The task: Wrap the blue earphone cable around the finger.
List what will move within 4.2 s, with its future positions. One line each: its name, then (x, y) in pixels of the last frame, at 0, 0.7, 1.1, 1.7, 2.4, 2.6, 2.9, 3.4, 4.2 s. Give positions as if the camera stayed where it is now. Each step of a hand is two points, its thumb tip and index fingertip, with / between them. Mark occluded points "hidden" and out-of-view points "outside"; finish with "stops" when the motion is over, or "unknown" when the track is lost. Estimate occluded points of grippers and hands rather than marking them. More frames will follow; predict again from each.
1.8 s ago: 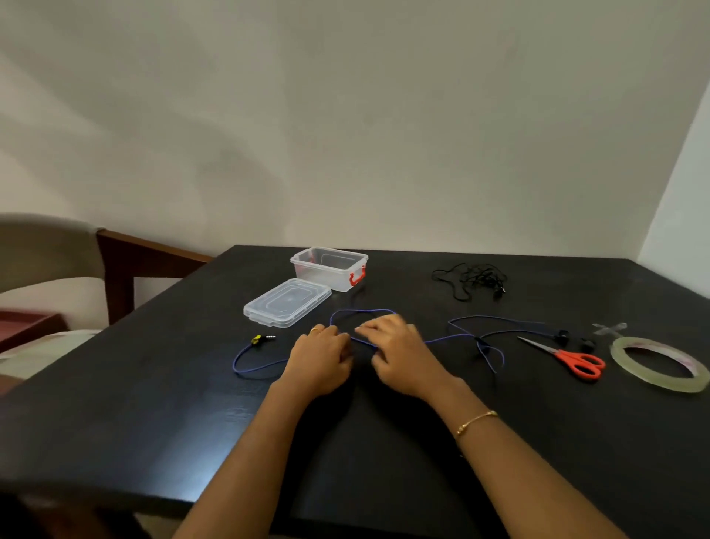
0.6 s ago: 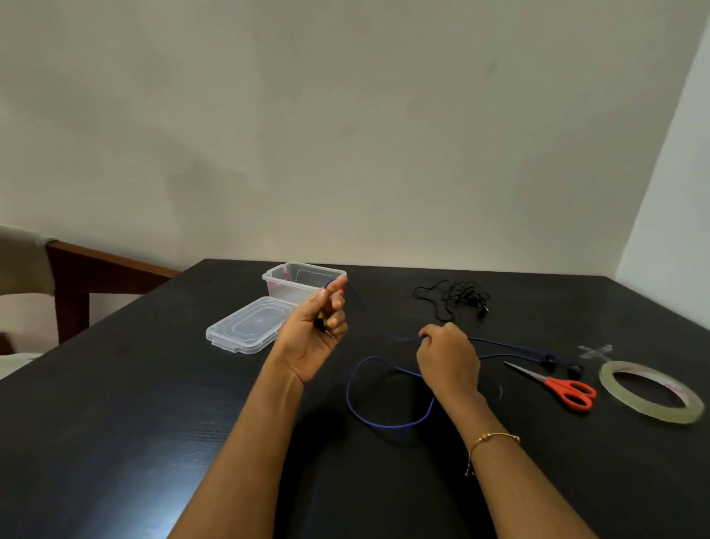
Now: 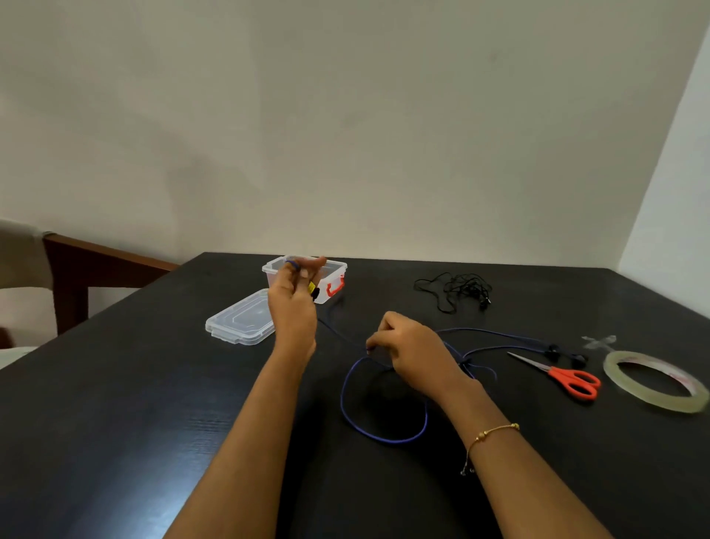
blue earphone cable: (368, 355) (381, 292) (367, 321) (376, 296) (387, 317) (410, 313) (372, 306) (357, 290) (329, 292)
left hand: (303, 270)/(316, 261) (360, 269)/(371, 283) (361, 283)/(376, 294) (357, 267)/(360, 287) (376, 304)/(376, 328) (400, 313)/(382, 341) (333, 258)/(343, 267) (363, 289)/(372, 302) (301, 258)/(314, 250)
right hand: (387, 336)/(365, 340) (397, 302)/(386, 297) (373, 323)/(366, 321) (388, 308)/(378, 302) (394, 309)/(379, 306) (417, 290)/(406, 287) (376, 321)/(379, 319) (380, 316)/(368, 312) (375, 331)/(378, 340)

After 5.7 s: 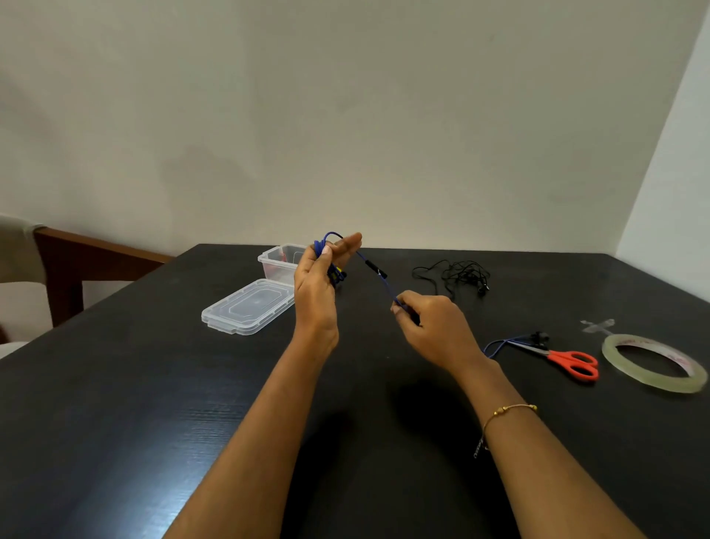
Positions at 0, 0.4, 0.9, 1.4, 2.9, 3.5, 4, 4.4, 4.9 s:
blue earphone cable: (331, 258) (346, 276) (335, 262) (378, 318) (379, 327) (356, 292) (371, 285) (367, 277) (375, 286)
left hand: (327, 248)/(348, 235) (339, 250)/(359, 257) (347, 256)/(357, 246) (388, 284)/(394, 329) (393, 302)/(399, 329) (343, 260)/(358, 264) (377, 289)/(381, 303) (371, 278)/(383, 294) (368, 276)/(369, 294)
right hand: (394, 304)/(394, 309) (396, 297)/(407, 258) (365, 318)/(370, 333) (391, 296)/(392, 300) (400, 297)/(392, 296) (377, 323)/(361, 317) (372, 329)/(359, 325) (399, 297)/(387, 309) (384, 291)/(371, 279)

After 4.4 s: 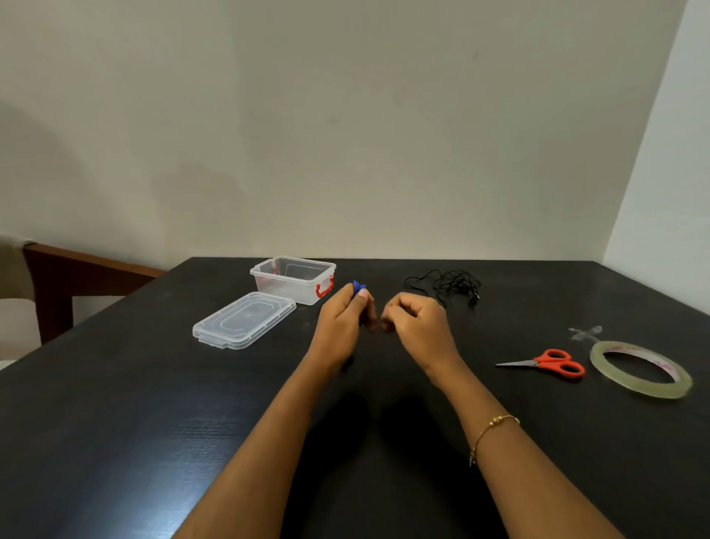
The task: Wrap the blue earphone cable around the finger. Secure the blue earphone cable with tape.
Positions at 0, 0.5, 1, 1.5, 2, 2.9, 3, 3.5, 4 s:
blue earphone cable: (358, 289) (366, 297) (371, 314) (375, 329) (437, 334) (484, 326) (474, 322) (386, 305) (407, 318)
roll of clear tape: (640, 369) (640, 369) (640, 369) (640, 369) (640, 369) (661, 368) (659, 368) (458, 311) (425, 331)
left hand: (362, 289)/(374, 306) (358, 288)/(360, 306) (372, 278)/(380, 301) (378, 296)/(385, 307) (445, 304)/(453, 323) (468, 306)/(477, 321) (455, 300)/(467, 314) (370, 280)/(384, 296) (399, 287)/(411, 302)
right hand: (390, 308)/(378, 320) (375, 302)/(362, 291) (372, 299)/(358, 292) (389, 306)/(377, 300) (452, 306)/(442, 290) (590, 358)/(598, 354) (593, 361)/(604, 356) (460, 315)/(463, 282) (424, 332)/(418, 306)

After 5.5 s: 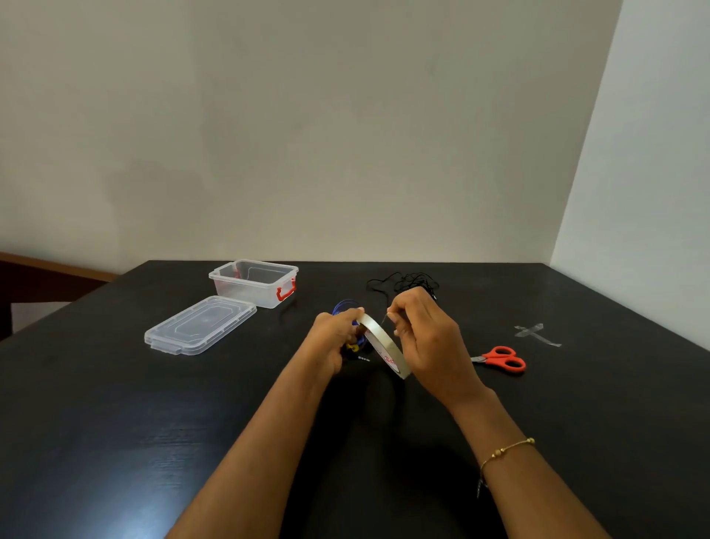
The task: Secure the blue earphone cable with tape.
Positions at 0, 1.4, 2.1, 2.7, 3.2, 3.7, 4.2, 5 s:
blue earphone cable: (351, 339) (379, 274) (356, 268) (346, 264) (348, 259) (365, 260) (350, 258) (349, 258)
roll of clear tape: (384, 346) (412, 368) (379, 361) (372, 364) (365, 355) (373, 351) stops
orange-handled scissors: (488, 359) (488, 359) (488, 359) (488, 359) (488, 359) (513, 365) (452, 357) (419, 316)
left hand: (364, 309)/(353, 322) (415, 295)/(392, 273) (385, 272)/(376, 263) (372, 261)/(358, 257) (371, 263)/(360, 259) (383, 264)/(376, 262) (375, 262)/(363, 256) (371, 260)/(358, 256)
right hand: (395, 309)/(392, 313) (413, 288)/(412, 278) (365, 316)/(391, 275) (354, 332)/(377, 290) (356, 341)/(378, 291) (460, 342)/(468, 322) (460, 355)/(467, 344) (416, 329)/(410, 319)

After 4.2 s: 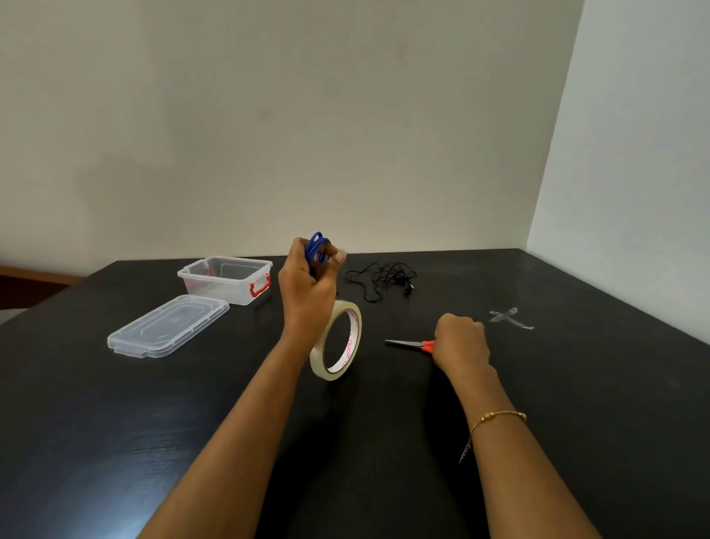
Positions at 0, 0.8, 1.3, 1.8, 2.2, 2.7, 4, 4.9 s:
blue earphone cable: (316, 249) (316, 249) (317, 249) (322, 250) (322, 250) (315, 250) (315, 272) (308, 275)
roll of clear tape: (336, 340) (335, 340) (336, 339) (341, 339) (342, 339) (343, 339) (354, 331) (351, 331)
orange-handled scissors: (427, 346) (389, 306) (374, 325) (374, 318) (375, 318) (375, 319) (380, 322) (430, 324)
left hand: (342, 253)/(329, 247) (339, 250)/(325, 246) (340, 251)/(325, 247) (345, 252)/(329, 247) (346, 252)/(331, 248) (336, 250)/(318, 252) (328, 271)/(317, 270) (320, 273)/(310, 272)
right hand: (435, 342)/(441, 332) (388, 319)/(383, 309) (365, 335)/(365, 329) (365, 327)/(368, 305) (366, 326)/(367, 301) (373, 331)/(368, 302) (377, 341)/(372, 309) (431, 328)/(432, 329)

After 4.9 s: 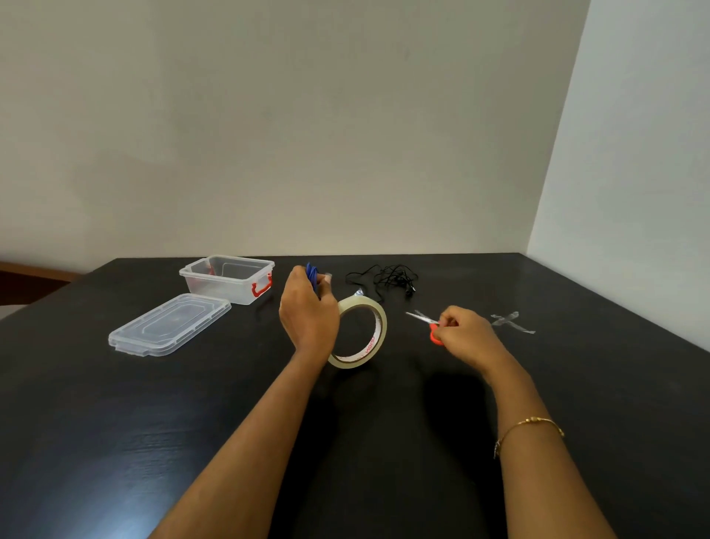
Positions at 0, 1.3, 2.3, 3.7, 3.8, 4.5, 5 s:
blue earphone cable: (312, 276) (325, 279) (302, 281) (335, 276) (337, 278) (342, 308) (355, 322)
roll of clear tape: (356, 332) (359, 333) (350, 319) (500, 336) stops
orange-handled scissors: (435, 327) (479, 343) stops
short strip of clear tape: (327, 278) (334, 280) (313, 282) (360, 285) (361, 289) (371, 296) (370, 312)
left hand: (325, 274)/(314, 273) (333, 277)/(321, 276) (310, 278)/(298, 278) (361, 280)/(351, 277) (363, 283)/(355, 278) (349, 270)/(343, 298) (367, 277)/(355, 311)
right hand: (434, 330)/(435, 331) (369, 297)/(363, 296) (356, 321)/(369, 312) (387, 283)/(383, 290) (353, 295)/(349, 305) (377, 294)/(375, 294) (367, 310)/(375, 310)

